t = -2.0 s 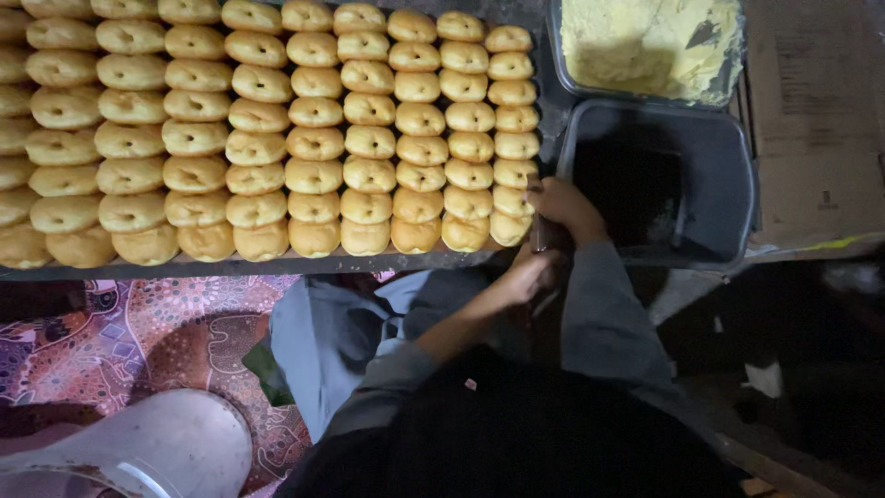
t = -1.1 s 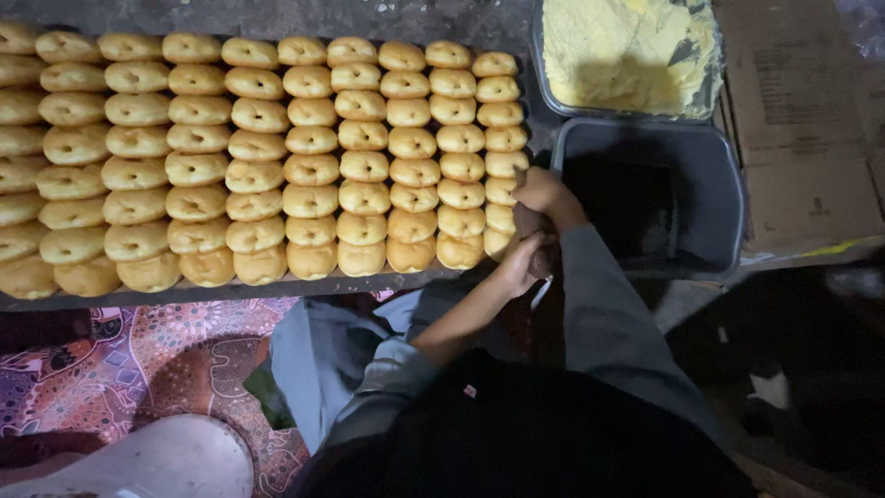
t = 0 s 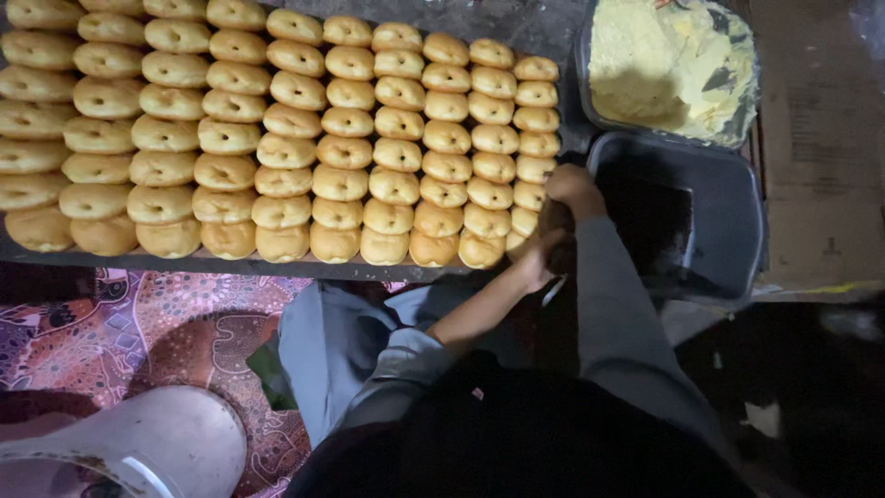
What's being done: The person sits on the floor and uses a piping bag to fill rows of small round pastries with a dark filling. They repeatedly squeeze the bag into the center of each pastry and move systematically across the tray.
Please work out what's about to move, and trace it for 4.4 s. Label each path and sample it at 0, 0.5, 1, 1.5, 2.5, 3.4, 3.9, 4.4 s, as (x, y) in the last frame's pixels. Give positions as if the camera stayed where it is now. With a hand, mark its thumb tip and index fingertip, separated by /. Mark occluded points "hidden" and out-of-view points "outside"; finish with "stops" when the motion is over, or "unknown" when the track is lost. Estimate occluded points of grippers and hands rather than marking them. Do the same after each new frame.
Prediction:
piping bag of chocolate filling: (556, 227) (566, 234) (565, 223) (564, 209) (571, 196) (585, 196) (579, 185) (579, 180)
left hand: (566, 231)/(576, 234) (572, 257)/(565, 237) (581, 246)/(580, 244) (581, 218)/(585, 217) (587, 200)/(592, 200) (592, 214)/(591, 187) (596, 204)/(598, 190) (597, 193)/(599, 186)
right hand: (545, 181)/(554, 181) (549, 190)/(558, 189) (551, 184)/(564, 165) (547, 171)/(555, 164) (548, 160)/(555, 162) (568, 155)/(565, 155) (559, 150)/(565, 145) (564, 153)/(568, 140)

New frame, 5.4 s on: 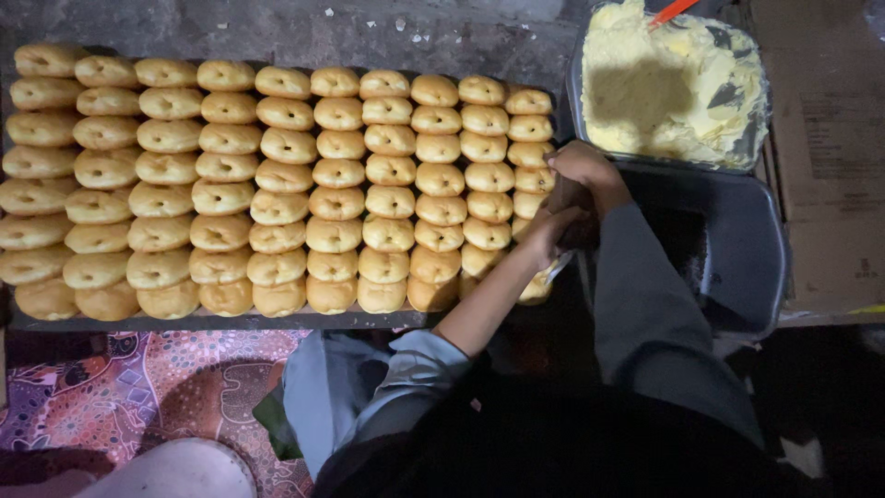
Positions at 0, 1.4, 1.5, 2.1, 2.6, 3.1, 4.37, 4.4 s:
piping bag of chocolate filling: (570, 202) (560, 193) (561, 191) (557, 189) (557, 189) (566, 190) (551, 178) (549, 178)
left hand: (582, 210)/(578, 195) (574, 210)/(577, 200) (576, 201)/(575, 197) (565, 199)/(570, 194) (569, 204)/(568, 199) (575, 212)/(574, 198) (555, 189)/(558, 193) (555, 190)/(558, 193)
right hand: (549, 156)/(558, 169) (541, 152)/(548, 146) (540, 150)/(544, 145) (536, 137)/(547, 145) (540, 138)/(550, 145) (551, 141)/(556, 142) (529, 152)/(532, 146) (531, 159)/(532, 152)

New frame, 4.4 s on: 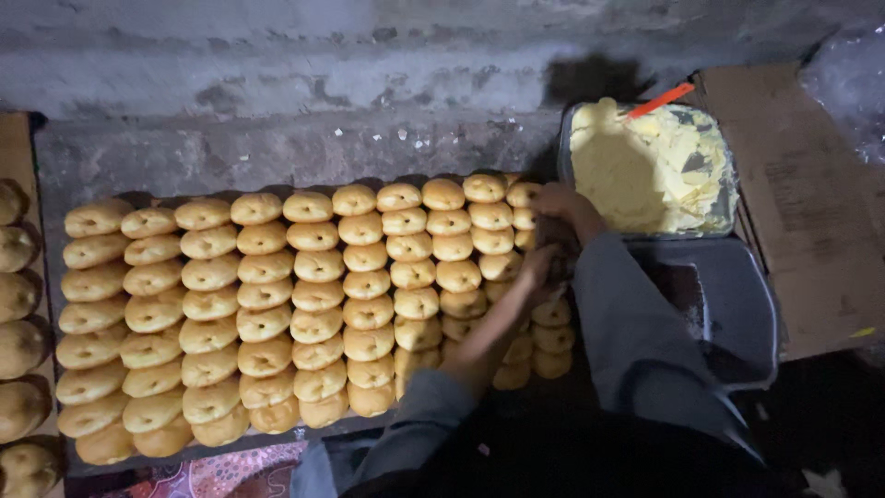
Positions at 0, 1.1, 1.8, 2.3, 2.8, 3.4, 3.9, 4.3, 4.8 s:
piping bag of chocolate filling: (555, 237) (541, 255) (520, 392) (499, 447) (493, 456) (496, 449) (495, 442) (492, 440) (506, 453)
left hand: (563, 250)/(566, 251) (549, 268)/(550, 275) (532, 436)/(530, 414) (515, 478)/(506, 460) (509, 473)/(506, 459) (515, 475)/(508, 457) (514, 468)/(504, 443) (512, 468)/(506, 445) (518, 473)/(513, 451)
right hand: (533, 219)/(533, 211) (529, 210)/(537, 216) (514, 367)/(520, 364) (489, 412)/(491, 415) (486, 428)/(485, 409) (481, 407)/(480, 398) (480, 380)/(480, 384) (485, 357)/(485, 377) (486, 409)/(491, 398)

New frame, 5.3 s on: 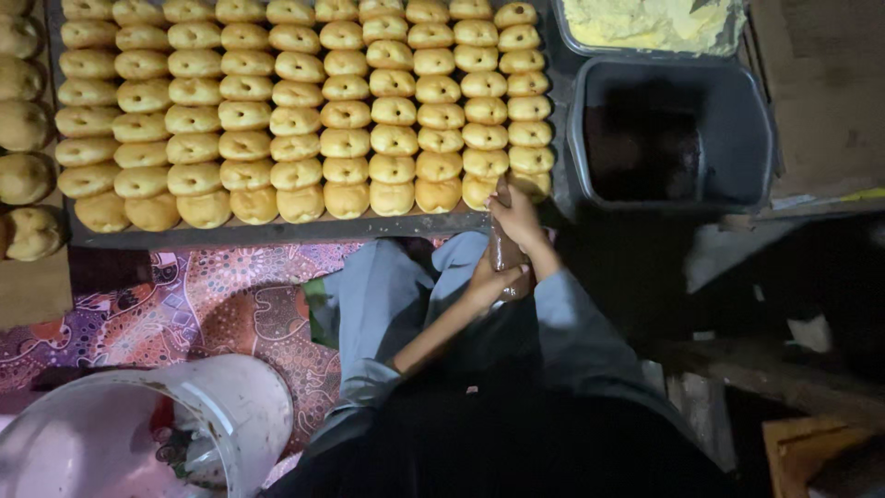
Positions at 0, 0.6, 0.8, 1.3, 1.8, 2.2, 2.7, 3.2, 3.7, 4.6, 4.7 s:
piping bag of chocolate filling: (507, 249) (505, 234) (506, 232) (506, 232) (505, 237) (506, 241) (585, 268) (559, 348) (510, 365) (473, 344) (469, 338)
left hand: (524, 268)/(512, 236) (523, 253)/(514, 230) (522, 250)/(515, 228) (522, 246)/(518, 228) (520, 247)/(517, 230) (521, 256)/(512, 229) (551, 310)/(548, 237) (373, 304)/(341, 274) (468, 334)/(471, 312) (496, 362)/(494, 355) (493, 357)/(492, 356)
right hand: (487, 200)/(491, 193) (483, 190)/(482, 186) (485, 185)/(485, 188) (486, 180)/(493, 196) (495, 174)/(499, 188) (494, 180)/(492, 184) (620, 226)/(600, 205) (564, 299)/(544, 284) (496, 343)/(488, 328) (454, 312)/(451, 297) (446, 310)/(444, 303)

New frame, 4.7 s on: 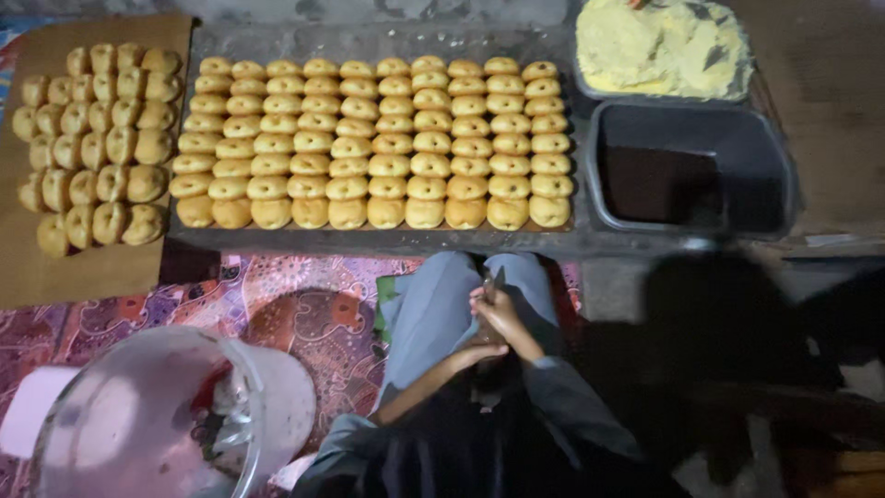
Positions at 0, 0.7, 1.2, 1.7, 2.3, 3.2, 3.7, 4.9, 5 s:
piping bag of chocolate filling: (489, 326) (497, 331) (494, 323) (494, 322) (497, 328) (527, 271) (559, 235) stops
left hand: (511, 345)/(512, 350) (512, 344)/(511, 336) (506, 342)/(504, 328) (506, 345)/(508, 335) (509, 349)/(508, 335) (540, 293)/(542, 283) (570, 248)/(578, 245) (564, 238)/(563, 249) (562, 236)/(565, 243)
right hand: (469, 297)/(468, 292) (484, 292)/(483, 293) (481, 291)/(481, 279) (477, 295)/(481, 279) (482, 296)/(488, 282) (517, 233)/(520, 220) (523, 204)/(527, 205) (539, 196)/(549, 201) (537, 195)/(549, 201)

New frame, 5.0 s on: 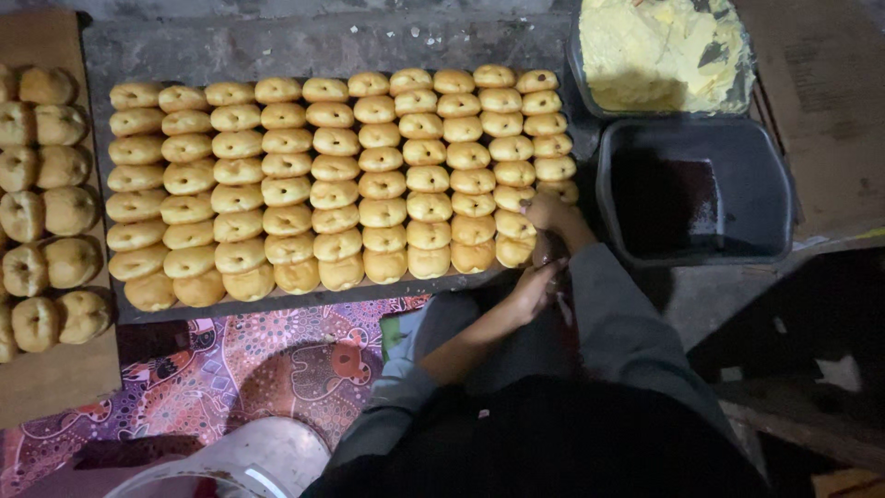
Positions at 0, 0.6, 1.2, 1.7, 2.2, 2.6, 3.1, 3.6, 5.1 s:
piping bag of chocolate filling: (549, 250) (555, 268) (546, 249) (545, 262) (556, 264) (569, 235) (555, 227) (547, 228) (546, 194)
left hand: (561, 262)/(562, 268) (570, 287)/(569, 271) (569, 289)/(567, 289) (549, 284)/(530, 259) (551, 329)/(549, 298) (446, 324)/(459, 308) (437, 324)/(457, 307) (437, 325)/(457, 308) (445, 321)/(465, 305)
right hand: (519, 204)/(530, 207) (529, 226)/(527, 225) (530, 227)/(539, 204) (553, 236)/(546, 212) (556, 250)/(550, 202) (555, 220)/(533, 190) (536, 204)/(525, 187) (527, 198)/(525, 189) (520, 168)/(518, 163)

